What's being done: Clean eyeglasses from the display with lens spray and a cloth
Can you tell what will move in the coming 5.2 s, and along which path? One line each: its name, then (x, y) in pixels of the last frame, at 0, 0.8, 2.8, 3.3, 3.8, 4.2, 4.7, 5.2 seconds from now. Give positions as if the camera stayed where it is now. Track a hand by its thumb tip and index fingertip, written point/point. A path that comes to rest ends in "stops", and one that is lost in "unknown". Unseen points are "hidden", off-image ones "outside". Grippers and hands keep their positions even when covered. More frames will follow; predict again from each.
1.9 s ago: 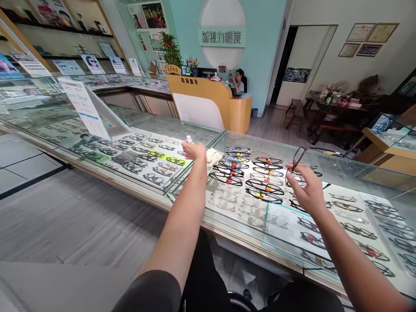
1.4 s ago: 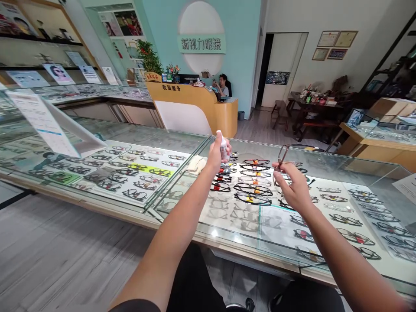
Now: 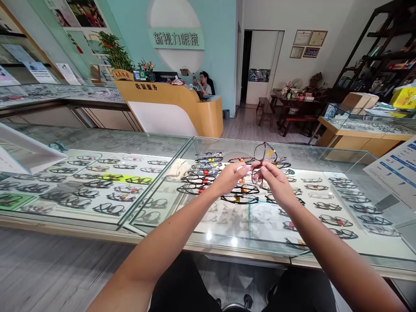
dark-framed eyeglasses: (262, 162) (263, 162) (264, 162) (264, 161) (266, 162) (259, 166) (261, 166) (274, 157)
small lens spray bottle: (242, 170) (158, 151) (151, 157) stops
beige cleaning cloth: (180, 169) (180, 169) hidden (180, 149) (235, 180) (238, 181) (250, 189) (253, 174)
left hand: (250, 165)/(243, 177) (168, 154)/(163, 148) unknown
right hand: (259, 167)/(252, 168) (262, 167)/(256, 166) (263, 168)/(255, 166) (263, 166)/(255, 166) (267, 169)/(257, 167) (262, 176)/(251, 175) (261, 175)/(251, 175) (273, 162)/(264, 161)

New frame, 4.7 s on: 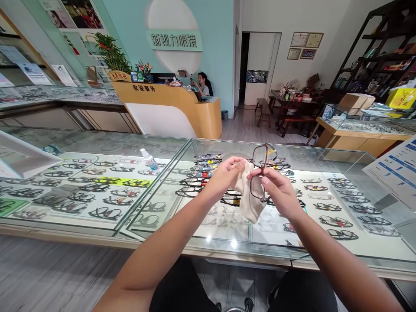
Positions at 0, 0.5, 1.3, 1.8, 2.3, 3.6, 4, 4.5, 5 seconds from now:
dark-framed eyeglasses: (261, 169) (274, 160) (259, 169) (252, 174) stops
beige cleaning cloth: (250, 192) (253, 177) (241, 171) (245, 169) stops
left hand: (249, 161)/(247, 164) (248, 168)/(252, 165) (238, 154)/(235, 161) (245, 161)/(241, 166) (244, 161)/(244, 161) (253, 170)/(250, 169) stops
right hand: (261, 179)/(251, 178) (273, 164)/(264, 163) (259, 173)/(251, 176) (253, 178)/(244, 182) (254, 177)/(245, 184) (253, 179)/(243, 186) (253, 180)/(243, 183) (253, 180)/(246, 183) (253, 180)/(249, 186)

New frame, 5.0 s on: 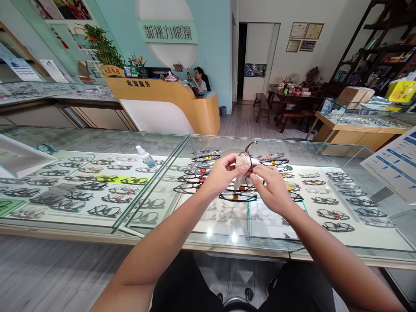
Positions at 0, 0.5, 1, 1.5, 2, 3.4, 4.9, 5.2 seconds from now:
dark-framed eyeglasses: (250, 168) (250, 169) (250, 169) (249, 169) (250, 169) (249, 170) (262, 160) (262, 159)
beige cleaning cloth: (244, 166) (244, 165) (244, 165) (244, 166) (244, 166) (244, 169) (244, 167) (253, 180)
left hand: (252, 167)/(247, 165) (253, 169)/(247, 166) (252, 168)/(247, 166) (252, 168)/(246, 168) (252, 170)/(246, 168) (253, 166)/(249, 166) (241, 154)/(246, 159) (256, 168)/(259, 180)
right hand: (251, 175)/(247, 182) (253, 173)/(249, 182) (252, 174)/(249, 181) (254, 173)/(250, 182) (254, 172)/(249, 181) (249, 176)/(247, 187) (265, 163)/(254, 166) (265, 161)/(253, 162)

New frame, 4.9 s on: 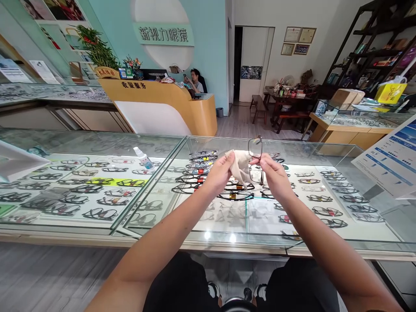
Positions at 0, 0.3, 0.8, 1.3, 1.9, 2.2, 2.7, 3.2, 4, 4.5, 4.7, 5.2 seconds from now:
dark-framed eyeglasses: (257, 159) (257, 158) (255, 160) (252, 162) (256, 160) (255, 161) (255, 161) (256, 161) (267, 154) (275, 150) (272, 152) (262, 168)
beige cleaning cloth: (240, 166) (249, 178) (247, 179) (246, 181) (249, 180) (245, 179) (249, 180) (250, 177) (247, 182) (271, 214) (271, 222) (262, 219)
left hand: (237, 154)/(243, 159) (251, 166)/(254, 179) (257, 178)/(255, 178) (253, 169)/(252, 172) (258, 179)/(259, 171) (256, 170)/(254, 166) (253, 170)/(258, 172) (259, 176)/(258, 167) (253, 169)/(253, 176) (279, 217)/(274, 220) (273, 213)/(272, 206) (255, 175)/(246, 151)
right hand: (260, 162)/(249, 165) (260, 161)/(249, 161) (257, 162)/(247, 165) (252, 166)/(242, 167) (258, 162)/(249, 164) (254, 164)/(242, 162) (257, 164)/(247, 164) (256, 163)/(245, 163) (270, 155)/(261, 156) (277, 150)/(269, 157) (275, 152)/(267, 161) (265, 165)/(264, 182)

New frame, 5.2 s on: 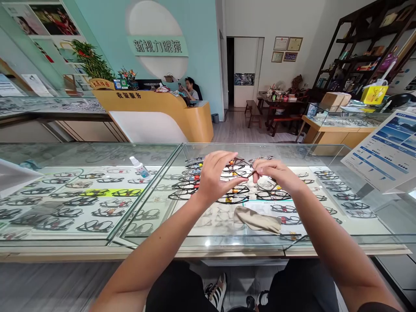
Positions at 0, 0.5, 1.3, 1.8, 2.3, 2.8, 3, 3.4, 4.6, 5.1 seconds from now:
dark-framed eyeglasses: (253, 171) (259, 97) (251, 100) (248, 102) stops
left hand: (247, 178)/(238, 155) (255, 121)/(224, 82) (242, 112)/(220, 95) (241, 111)/(221, 98) (242, 112)/(222, 99) (242, 113)/(220, 98) (242, 113)/(221, 97) (241, 113)/(222, 94) (237, 113)/(222, 101) (236, 113)/(224, 100)
right hand: (255, 168)/(255, 184) (277, 122)/(286, 88) (269, 112)/(280, 92) (267, 114)/(272, 101) (268, 115)/(270, 101) (265, 117)/(267, 105) (265, 116)/(267, 105) (266, 115)/(266, 106) (271, 112)/(271, 95) (272, 112)/(272, 96)

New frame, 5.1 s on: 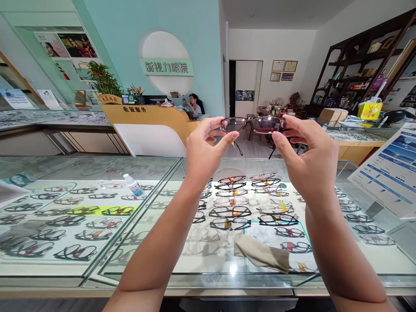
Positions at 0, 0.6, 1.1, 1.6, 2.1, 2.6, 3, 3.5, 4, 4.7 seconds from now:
dark-framed eyeglasses: (251, 123) (253, 125) (253, 125) (251, 123) (249, 121) (249, 120) (247, 122) (245, 117) (238, 120) (247, 128)
left hand: (240, 134)/(226, 120) (246, 135)/(224, 120) (249, 137)/(223, 121) (245, 136)/(222, 118) (239, 133)/(220, 115) (239, 134)/(216, 110) (241, 139)/(216, 114) (236, 133)/(212, 105) (233, 133)/(207, 105) (243, 140)/(208, 114)
right hand: (279, 134)/(277, 118) (270, 137)/(277, 121) (267, 137)/(274, 122) (268, 137)/(273, 122) (273, 135)/(276, 118) (279, 133)/(280, 108) (276, 131)/(276, 110) (282, 131)/(277, 109) (276, 134)/(268, 116) (283, 125)/(273, 117)

